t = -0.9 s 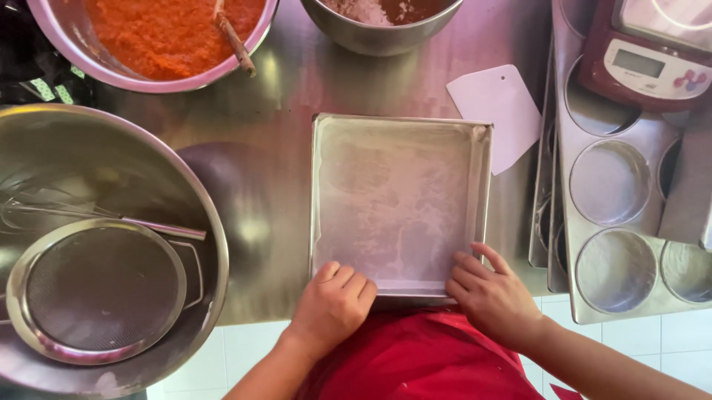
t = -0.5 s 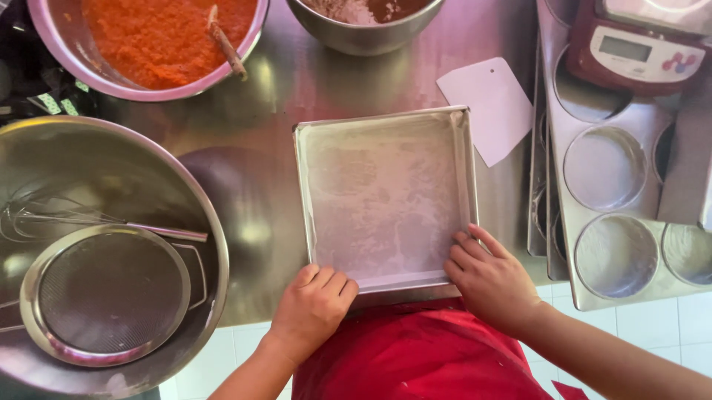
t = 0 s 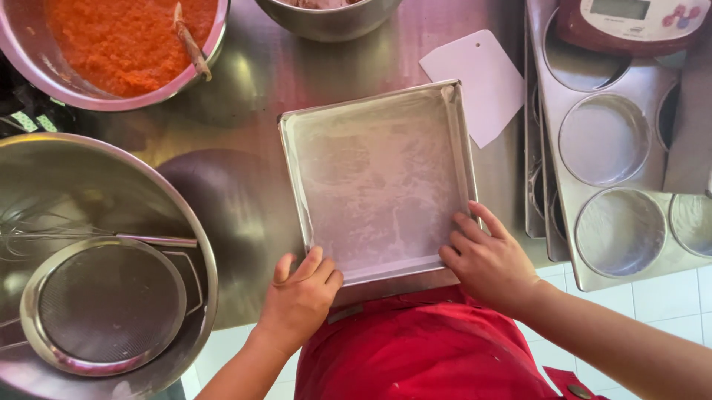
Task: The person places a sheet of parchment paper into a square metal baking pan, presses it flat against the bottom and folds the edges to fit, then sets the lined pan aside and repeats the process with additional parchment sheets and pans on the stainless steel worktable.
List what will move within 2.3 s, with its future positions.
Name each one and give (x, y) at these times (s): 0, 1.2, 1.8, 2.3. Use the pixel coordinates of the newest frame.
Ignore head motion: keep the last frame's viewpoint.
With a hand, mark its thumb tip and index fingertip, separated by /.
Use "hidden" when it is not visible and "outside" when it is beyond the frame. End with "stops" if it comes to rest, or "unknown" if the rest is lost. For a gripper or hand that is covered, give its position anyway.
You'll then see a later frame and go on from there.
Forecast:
square metal baking pan: (378, 187) (365, 201) stops
parchment paper sheet: (377, 184) (367, 196) (374, 192) (369, 195)
left hand: (323, 283)/(332, 283) (350, 234)/(335, 180) (326, 160)/(316, 126) (333, 160)/(313, 126)
right hand: (461, 261)/(454, 255) (367, 233)/(334, 146) (376, 215)/(386, 126) (380, 232)/(397, 146)

